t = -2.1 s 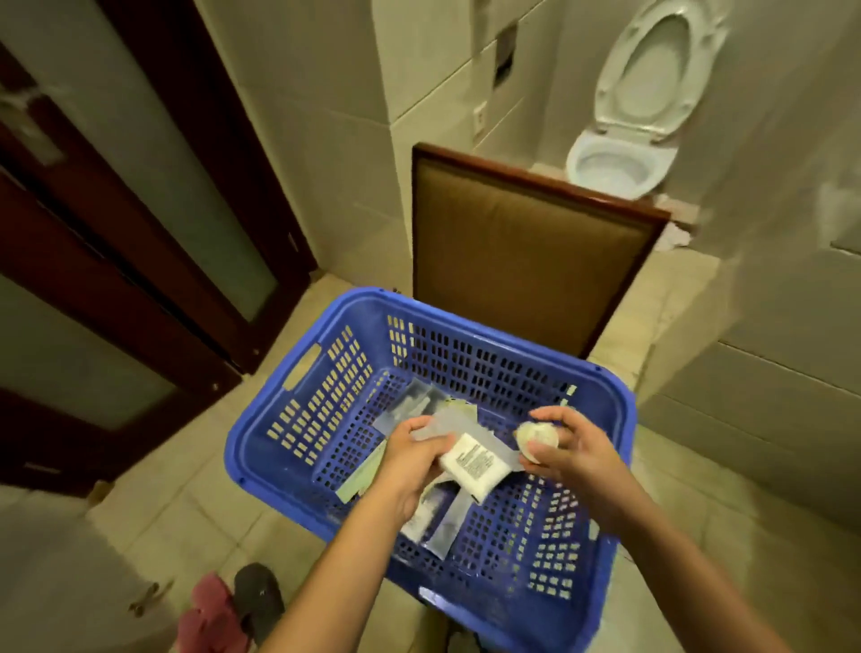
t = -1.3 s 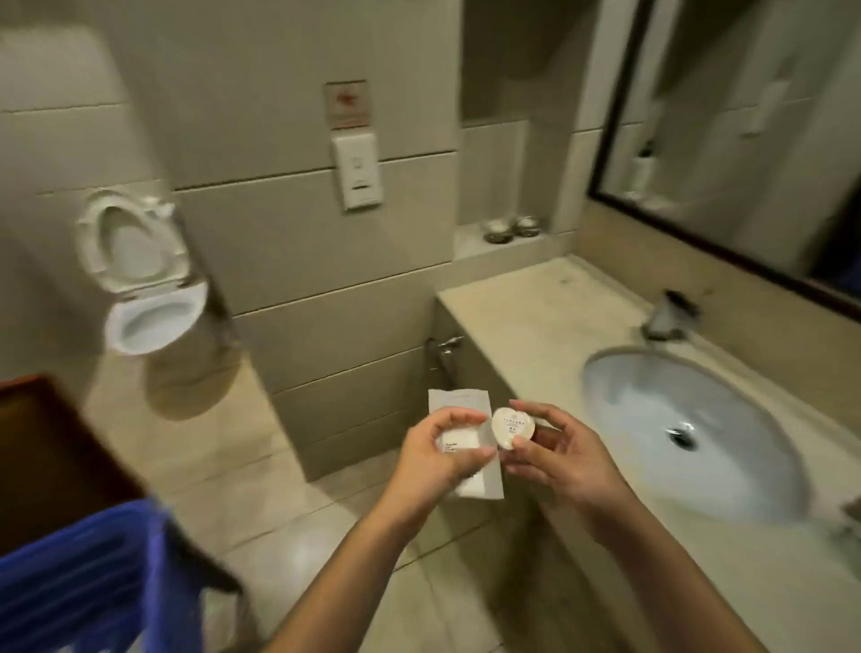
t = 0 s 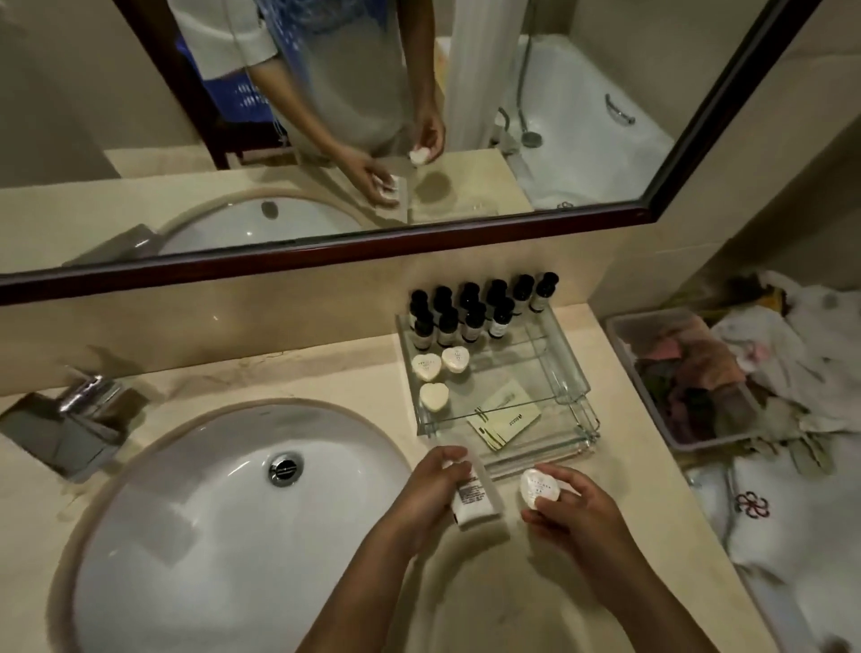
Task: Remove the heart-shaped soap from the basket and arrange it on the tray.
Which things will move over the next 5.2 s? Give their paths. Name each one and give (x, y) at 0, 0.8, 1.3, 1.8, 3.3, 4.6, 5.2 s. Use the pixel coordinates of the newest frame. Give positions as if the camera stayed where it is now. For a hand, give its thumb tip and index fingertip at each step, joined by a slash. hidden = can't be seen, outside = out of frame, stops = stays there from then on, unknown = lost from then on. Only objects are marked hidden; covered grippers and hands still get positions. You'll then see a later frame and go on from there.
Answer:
heart-shaped soap: (540, 487) (510, 522) (503, 479) (479, 396) (465, 388) stops
clear vanity kit packet with red nail file: (470, 490) (482, 538) (482, 556) stops
left hand: (466, 465)/(472, 453) (489, 559)/(498, 547) (497, 507)/(494, 480) (485, 402)/(465, 384) (466, 396)/(461, 391) (426, 373)/(411, 354) (419, 388)/(392, 365)
right hand: (533, 503)/(530, 471) (509, 540)/(502, 510) (503, 498)/(495, 466) (479, 406)/(482, 385) (471, 392)/(470, 367) (455, 362)/(459, 341) (457, 361)/(461, 346)

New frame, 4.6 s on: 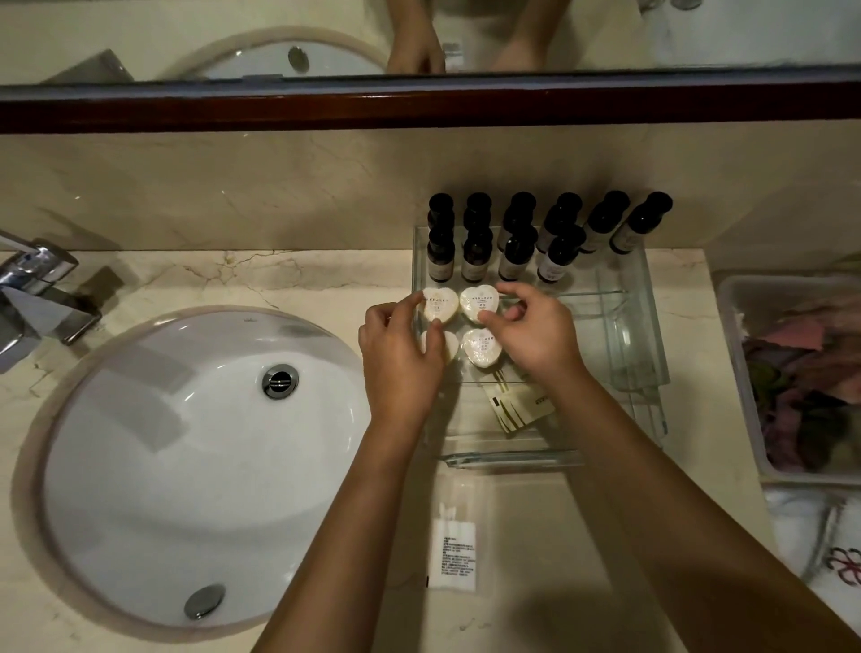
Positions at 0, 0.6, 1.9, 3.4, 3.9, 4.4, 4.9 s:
clear vanity kit packet with red nail file: (455, 541) (455, 541) (470, 551) (544, 459) (573, 482) (608, 533) (646, 533)
clear acrylic tray drawer: (538, 423) (538, 423) (538, 423) (544, 417) (540, 447) (542, 476) (546, 484)
left hand: (432, 316)/(419, 286) (419, 334)/(391, 296) (459, 534)/(433, 517) (467, 459)/(461, 428) (457, 504)/(457, 484) (456, 550)/(456, 532) (459, 522)/(455, 506)
right hand: (479, 306)/(493, 276) (482, 305)/(494, 285) (585, 503)/(578, 510) (592, 442)/(598, 464) (609, 482)/(609, 501) (652, 540)/(643, 551) (683, 531)/(679, 547)

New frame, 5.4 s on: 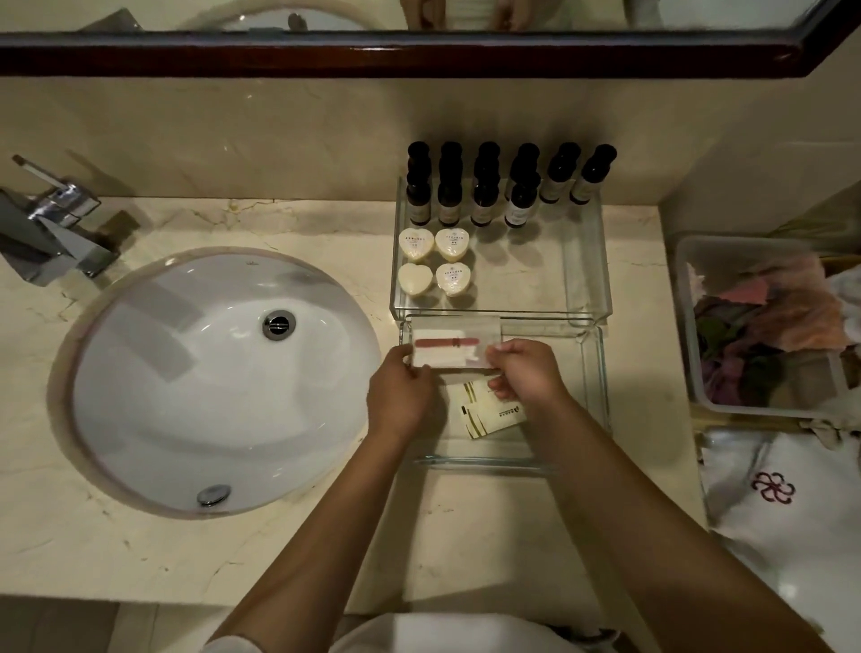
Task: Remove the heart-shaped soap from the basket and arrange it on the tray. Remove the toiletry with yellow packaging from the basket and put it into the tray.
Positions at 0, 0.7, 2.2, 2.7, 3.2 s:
clear vanity kit packet with red nail file: (451, 347) (447, 357) (400, 548) hidden hidden
left hand: (424, 360)/(415, 345) (444, 387)/(440, 364) outside unknown
right hand: (488, 349)/(490, 353) (483, 358)/(487, 367) (108, 626)/(94, 635) unknown

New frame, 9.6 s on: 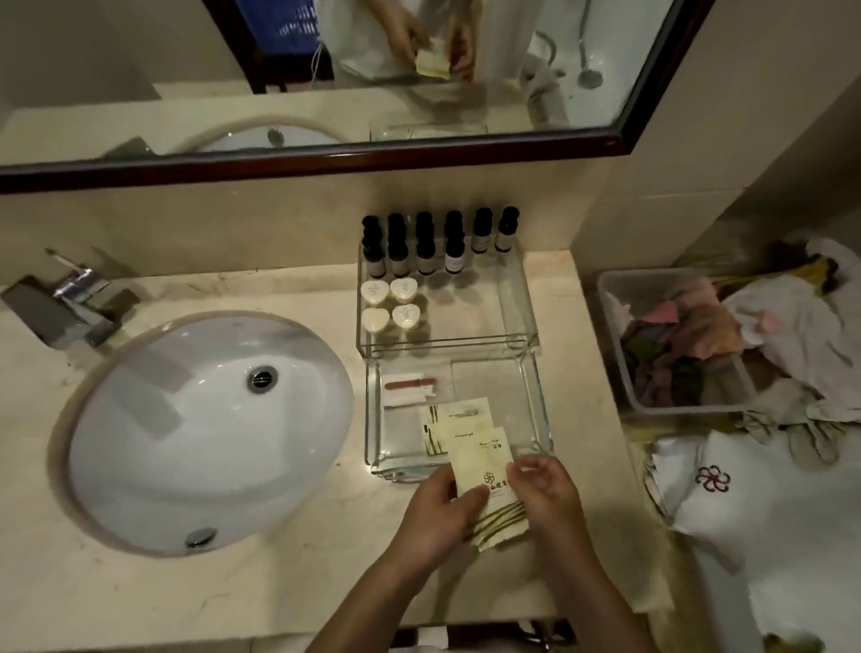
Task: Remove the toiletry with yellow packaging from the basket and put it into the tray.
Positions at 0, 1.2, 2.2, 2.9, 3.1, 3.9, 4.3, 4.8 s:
yellow striped toiletry sachet: (453, 420) (480, 420) (486, 394) (510, 394) (512, 377) (504, 370) hidden hidden
yellow striped toiletry sachet: (472, 444) (550, 403) (572, 405) (558, 418) (558, 418) (522, 408) (490, 375) (487, 368)
yellow striped toiletry sachet: (490, 487) (560, 405) (581, 408) (567, 421) (567, 421) (531, 408) (500, 376) (496, 368)
left hand: (483, 485)/(487, 464) (443, 430)/(445, 434) (452, 429)/(466, 420) (507, 412)/(508, 383) (506, 396)/(511, 367) (484, 387)/(487, 357) (451, 365)/(461, 374) (482, 402)/(467, 369)
right hand: (505, 465)/(511, 460) (577, 408)/(567, 403) (598, 408)/(587, 410) (584, 425)/(575, 425) (584, 426)/(577, 425) (549, 410)/(545, 400) (521, 383)/(517, 374) (512, 374)/(533, 348)

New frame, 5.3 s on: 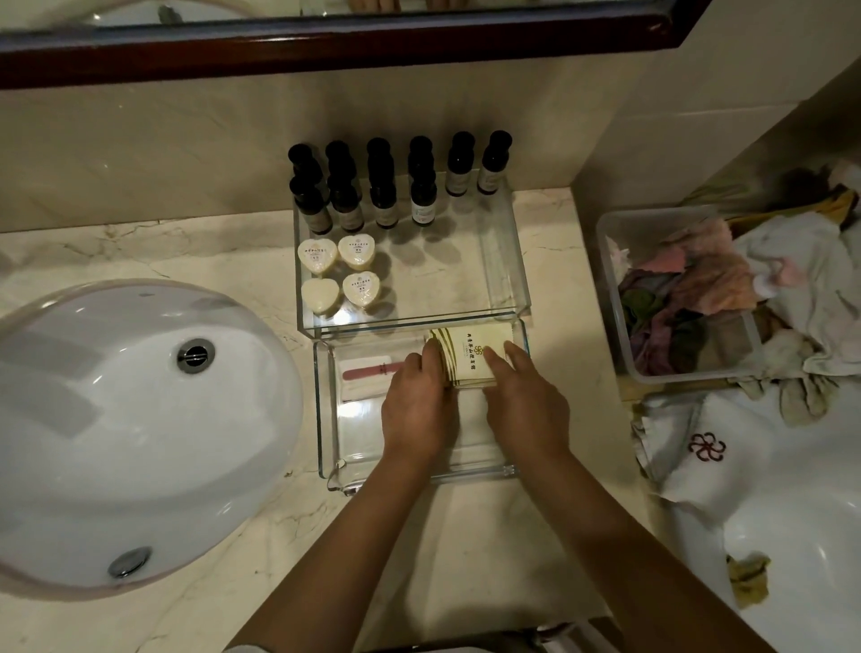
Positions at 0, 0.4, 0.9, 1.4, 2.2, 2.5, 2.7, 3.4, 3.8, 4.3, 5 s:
yellow striped toiletry sachet: (467, 353) (467, 351) (470, 354) (475, 369) hidden hidden hidden hidden hidden hidden hidden
yellow striped toiletry sachet: (478, 353) (478, 351) (482, 354) (487, 370) hidden hidden hidden hidden hidden hidden hidden
left hand: (451, 378)/(434, 340) (456, 378)/(438, 328) (441, 378)/(448, 329) (389, 427)/(369, 406) outside outside outside outside outside outside outside
right hand: (493, 383)/(491, 336) (502, 386)/(492, 342) (511, 392)/(507, 343) (533, 389)/(525, 362) outside outside unknown

